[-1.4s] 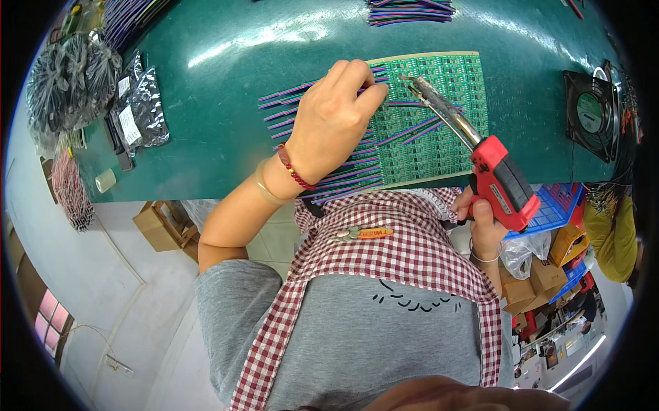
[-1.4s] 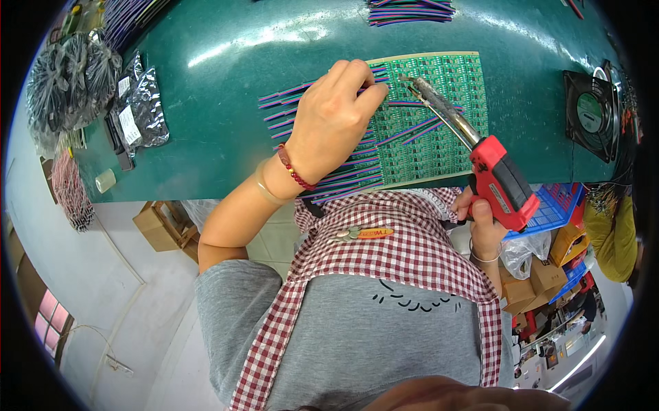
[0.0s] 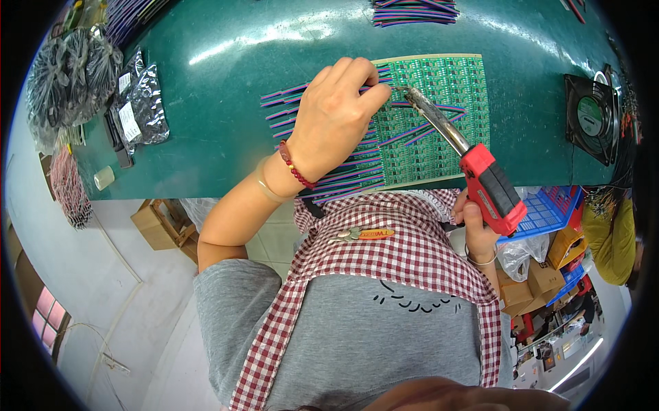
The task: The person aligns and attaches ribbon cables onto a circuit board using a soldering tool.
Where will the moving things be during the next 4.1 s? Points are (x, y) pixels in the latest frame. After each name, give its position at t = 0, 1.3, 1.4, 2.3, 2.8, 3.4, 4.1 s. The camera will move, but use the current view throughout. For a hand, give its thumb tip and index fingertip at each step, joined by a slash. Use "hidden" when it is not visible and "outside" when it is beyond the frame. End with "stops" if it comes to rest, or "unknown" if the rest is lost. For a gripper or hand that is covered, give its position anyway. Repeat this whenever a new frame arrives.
red soldering gun: (478, 173) (478, 173) (477, 171) (477, 174) (511, 174) (536, 177) (486, 166)
green circuit board panel: (406, 123) (406, 123) (406, 123) (406, 123) (400, 122) (398, 112) (401, 118)
multicolored ribbon cable: (424, 105) (424, 105) (424, 105) (424, 105) (424, 105) (438, 110) (368, 88)
right hand: (459, 204)/(462, 188) (462, 204)/(460, 197) (461, 204)/(460, 196) (459, 206)/(465, 179) (493, 204)/(491, 173) (522, 204)/(516, 170) (476, 201)/(470, 170)

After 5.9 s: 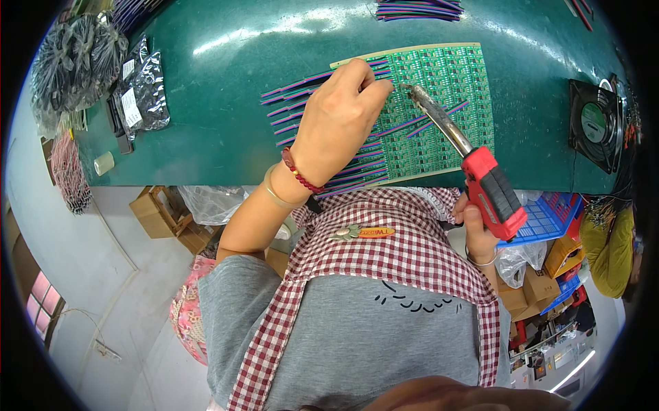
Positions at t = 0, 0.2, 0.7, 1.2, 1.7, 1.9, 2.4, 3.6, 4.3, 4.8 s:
red soldering gun: (480, 175) (476, 175) (476, 176) (476, 178) (480, 172) (477, 171) (498, 170) (509, 182) (469, 186) (473, 190)
multicolored ribbon cable: (404, 125) (404, 125) (404, 125) (404, 125) (404, 125) (404, 125) (404, 125) (365, 106) (364, 101) (364, 100)
left hand: (378, 96)/(386, 87) (378, 97)/(387, 87) (380, 96)/(385, 87) (380, 96)/(385, 88) (379, 96)/(383, 89) (380, 96)/(384, 89) (379, 96)/(383, 88) (363, 105)/(367, 101) (368, 108)/(378, 102) (367, 108)/(375, 104)
right hand: (460, 208)/(465, 183) (455, 207)/(459, 192) (457, 207)/(460, 196) (454, 209)/(457, 197) (461, 206)/(467, 177) (459, 204)/(466, 176) (476, 203)/(479, 169) (498, 214)/(487, 179) (446, 218)/(452, 191) (453, 223)/(455, 189)

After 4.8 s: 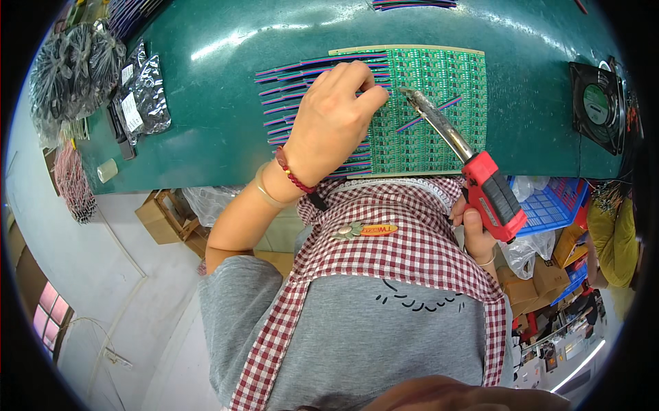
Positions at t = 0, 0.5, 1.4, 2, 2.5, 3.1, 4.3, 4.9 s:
red soldering gun: (481, 179) (474, 179) (475, 183) (475, 181) (472, 181) (481, 155) (520, 177) (542, 169)
multicolored ribbon cable: (428, 115) (428, 115) (428, 115) (428, 115) (428, 115) (428, 115) hidden (407, 93)
left hand: (371, 101)/(378, 96) (373, 100)/(378, 94) (373, 101)/(378, 95) (372, 98)/(378, 94) (369, 98)/(374, 95) (342, 97)/(350, 93) (434, 89)/(433, 82) (411, 94)/(408, 87)
right hand: (462, 213)/(463, 180) (454, 212)/(460, 187) (451, 214)/(456, 198) (455, 214)/(460, 187) (451, 212)/(457, 190) (467, 176)/(456, 172) (509, 190)/(499, 166) (531, 189)/(519, 159)

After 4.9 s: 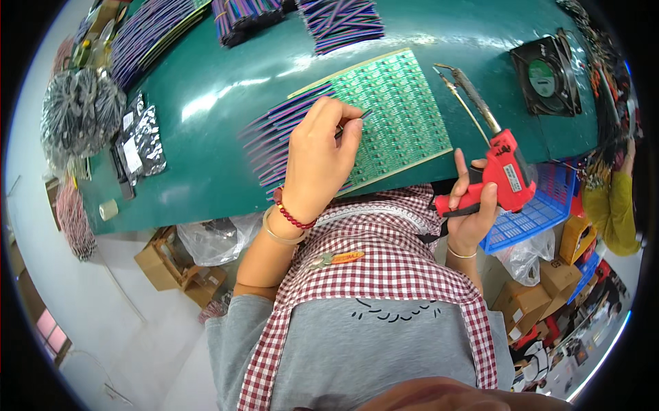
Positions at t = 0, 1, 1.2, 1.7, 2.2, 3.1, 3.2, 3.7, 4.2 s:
red soldering gun: (500, 159) (448, 177) (447, 179) (451, 182) (449, 184) (451, 186) (447, 186) (449, 185) (452, 184)
multicolored ribbon cable: (352, 121) (337, 123) stops
left hand: (357, 122)/(353, 116) (341, 136)/(341, 130) stops
right hand: (493, 181)/(477, 158) (442, 210)/(435, 184) (437, 213)/(432, 189) (438, 214)/(433, 213) (435, 216)/(430, 211) (436, 219)/(433, 209) (436, 220)/(432, 203) (437, 218)/(431, 211) (437, 218)/(433, 202)

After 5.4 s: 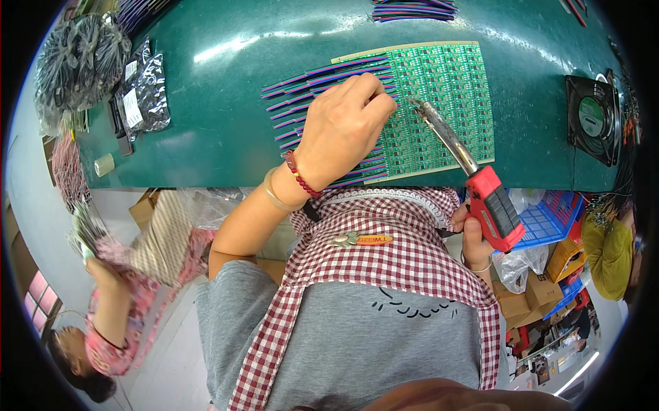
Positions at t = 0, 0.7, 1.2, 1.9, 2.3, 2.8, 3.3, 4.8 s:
red soldering gun: (483, 191) (544, 172) (543, 172) (545, 168) (546, 168) (531, 179) (484, 191) (480, 196)
small bunch of ribbon cables: hidden hidden (433, 4) (385, 86) (391, 83) (384, 86) stops
left hand: (387, 111)/(384, 107) (378, 116)/(388, 103) outside (365, 97)/(366, 85) (386, 87)/(385, 79) (374, 114)/(380, 107) (379, 122)/(386, 118) (384, 119)/(387, 115)
right hand: (460, 218)/(456, 210) (537, 197)/(519, 163) (536, 197)/(522, 163) (538, 192)/(524, 157) (538, 193)/(524, 159) (525, 215)/(509, 174) (472, 223)/(464, 198) (462, 225)/(455, 215)

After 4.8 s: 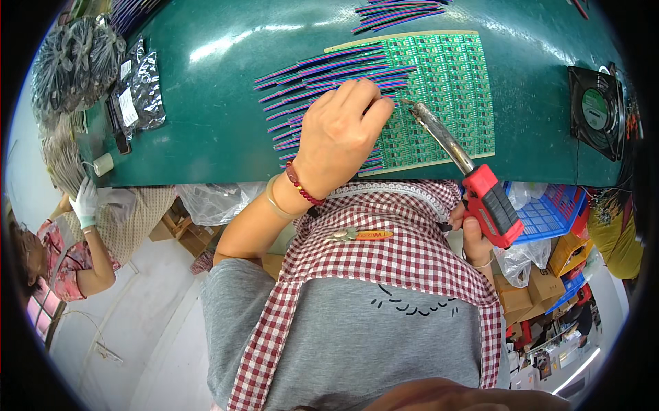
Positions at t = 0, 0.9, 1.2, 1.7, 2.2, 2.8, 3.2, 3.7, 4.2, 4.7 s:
red soldering gun: (481, 189) (485, 193) (478, 193) (481, 196) (501, 194) (497, 193) (490, 199) (482, 196) (484, 199) (476, 199)
multicolored ribbon cable: hidden hidden hidden hidden hidden (387, 87) (372, 110) stops
left hand: (381, 111)/(384, 106) (382, 111)/(383, 107) (381, 112)/(383, 107) (381, 112)/(382, 108) (386, 110)/(388, 101) (382, 99)/(387, 92) (381, 123)/(383, 116) stops
right hand: (463, 218)/(456, 208) (463, 220)/(457, 215) (456, 222)/(454, 216) (459, 224)/(455, 216) (480, 224)/(479, 186) (477, 225)/(476, 188) (471, 230)/(471, 191) (465, 226)/(458, 205) (462, 225)/(457, 218) (455, 225)/(454, 219)

